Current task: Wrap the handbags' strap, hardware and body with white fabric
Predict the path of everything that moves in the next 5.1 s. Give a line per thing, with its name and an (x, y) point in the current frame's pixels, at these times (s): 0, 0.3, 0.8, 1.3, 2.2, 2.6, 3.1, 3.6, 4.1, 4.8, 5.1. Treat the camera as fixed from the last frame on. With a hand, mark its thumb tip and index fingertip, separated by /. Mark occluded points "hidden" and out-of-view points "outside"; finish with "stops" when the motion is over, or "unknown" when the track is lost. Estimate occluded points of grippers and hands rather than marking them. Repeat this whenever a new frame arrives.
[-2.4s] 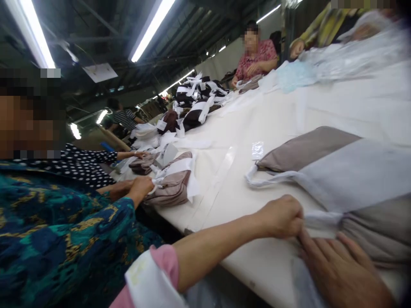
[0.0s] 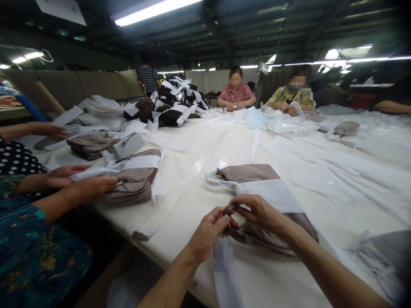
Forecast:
taupe handbag with white-wrapped strap: (266, 205) (262, 205) (260, 209) (257, 211) (255, 214) (255, 211) (261, 214) (261, 206) (274, 195) (270, 201) (264, 200)
left hand: (228, 218)/(232, 215) (228, 227)/(228, 223) (224, 228)/(223, 231) (218, 228)/(219, 227) (216, 222)/(213, 218) (220, 200)/(231, 204) (243, 209)/(246, 211) (250, 217)/(243, 197) (263, 216)/(257, 206) (246, 226)/(251, 224) (236, 220)/(230, 209)
right hand: (236, 210)/(230, 211) (231, 215)/(216, 201) (223, 221)/(219, 225) (230, 190)/(222, 185) (220, 183)/(217, 172) (225, 184)/(222, 187) (236, 199)/(232, 200) (257, 206)/(257, 208) (279, 219)/(273, 222) (255, 201)/(260, 221) (242, 207)/(246, 221)

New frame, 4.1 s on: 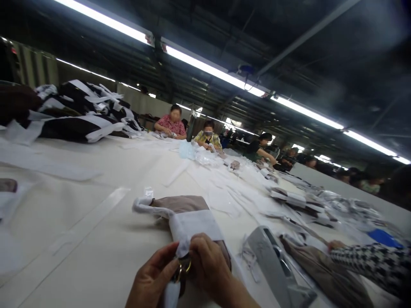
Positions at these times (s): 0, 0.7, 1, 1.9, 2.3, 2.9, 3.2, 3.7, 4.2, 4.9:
taupe handbag with white-wrapped strap: (193, 229) (190, 237) (185, 237) (189, 239) (190, 239) (185, 240) (186, 241) (184, 243) stops
left hand: (181, 259)/(179, 246) (163, 280)/(170, 274) (153, 277)/(148, 262) (151, 279)/(155, 261) (162, 297)/(161, 286) (169, 285)/(175, 258) (173, 285)/(175, 263) (167, 285)/(176, 260) (167, 275)/(177, 258) (171, 281)/(176, 268)
right hand: (196, 255)/(191, 261) (178, 240)/(180, 265) (162, 254)/(166, 271) (173, 268)/(179, 276) (180, 266)/(185, 270) (185, 262)/(179, 257) (182, 276)/(181, 268) (185, 281)/(183, 275) (183, 283)/(183, 273) (176, 287)/(174, 280)

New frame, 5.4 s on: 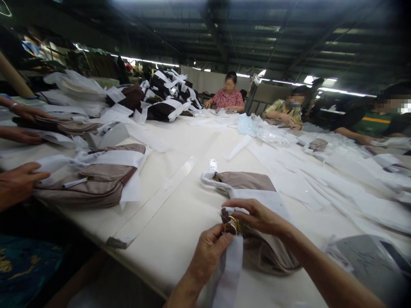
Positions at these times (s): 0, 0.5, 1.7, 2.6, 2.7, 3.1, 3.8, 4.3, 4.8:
taupe handbag with white-wrapped strap: (257, 214) (253, 219) (264, 221) (264, 214) (262, 213) (258, 214) (254, 218) (257, 218) (261, 223)
small white fabric piece: outside outside outside (265, 232) (259, 232) (259, 236) (239, 216) (232, 217) (237, 225)
left hand: (232, 234)/(239, 227) (219, 228)/(225, 232) (238, 237)/(240, 231) (242, 237)/(247, 230) (242, 233)/(247, 228) (238, 234)/(245, 232) (239, 241)/(241, 227) (237, 238)/(239, 227) (239, 243)/(241, 227)
right hand: (232, 215)/(222, 208) (234, 217)/(232, 222) (245, 217)/(245, 221) (263, 237)/(263, 228) (253, 236)/(248, 225) (249, 231)/(246, 232) (248, 228)/(242, 227) (247, 229)/(242, 229) (252, 230)/(242, 224)

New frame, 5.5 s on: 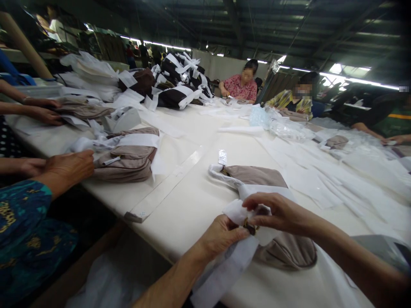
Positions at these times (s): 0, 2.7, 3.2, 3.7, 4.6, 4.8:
small white fabric piece: (241, 212) hidden hidden hidden (255, 200) (256, 198)
small white fabric piece: hidden hidden hidden (380, 207) (274, 249) (279, 235)
right hand: (254, 220)/(247, 210) (334, 183)/(337, 183) (392, 213)/(395, 213) (392, 221)/(382, 209) (274, 250)/(260, 225) (271, 231)/(259, 222)

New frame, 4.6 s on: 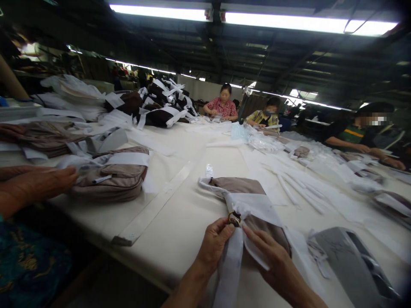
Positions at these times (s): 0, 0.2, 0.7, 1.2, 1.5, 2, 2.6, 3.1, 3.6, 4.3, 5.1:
small white fabric piece: (236, 208) (237, 206) (240, 206) (238, 203) (240, 204) (241, 209) hidden hidden hidden (243, 216) hidden
small white fabric piece: (257, 250) (259, 237) (239, 215) (235, 220) (237, 220) (241, 224) (236, 223) (236, 221) (234, 224) (242, 226) (233, 224)
left hand: (234, 226)/(237, 224) (236, 227)/(238, 225) (239, 229)/(229, 218) (236, 231)/(237, 225) (238, 231)/(238, 227) (240, 233)/(239, 228) (241, 234)/(243, 232) (245, 237)/(247, 231) (238, 234)/(239, 230) (239, 235)/(241, 230) (240, 241)/(243, 236)
right hand: (257, 252)/(244, 230) (253, 235)/(244, 228) (249, 218)/(243, 214) unknown

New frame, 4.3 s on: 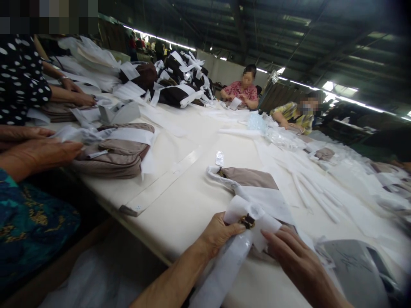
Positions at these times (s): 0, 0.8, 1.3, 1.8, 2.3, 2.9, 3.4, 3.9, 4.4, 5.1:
small white fabric piece: (256, 209) hidden hidden (249, 214) (255, 212) (255, 212) hidden hidden hidden hidden
small white fabric piece: (252, 219) (241, 215) (242, 218) (247, 225) (251, 227) (249, 224) (245, 218) (240, 217) (231, 211) (242, 219)
left hand: (249, 228)/(249, 222) (249, 234)/(251, 229) (245, 237)/(245, 240) (243, 233)/(245, 229) (250, 238)/(251, 230) (249, 237)/(249, 234) (249, 237)/(251, 228) (247, 236)/(249, 232) (236, 230)/(239, 224) (245, 237)/(245, 233)
right hand: (276, 249)/(262, 235) (256, 237)/(249, 234) (252, 236)/(247, 238) (260, 256)/(266, 257) (251, 258)/(250, 263) (260, 253)/(256, 255) (271, 247)/(259, 243) (258, 243)/(248, 242) (249, 234)/(242, 234) (250, 237)/(245, 238)

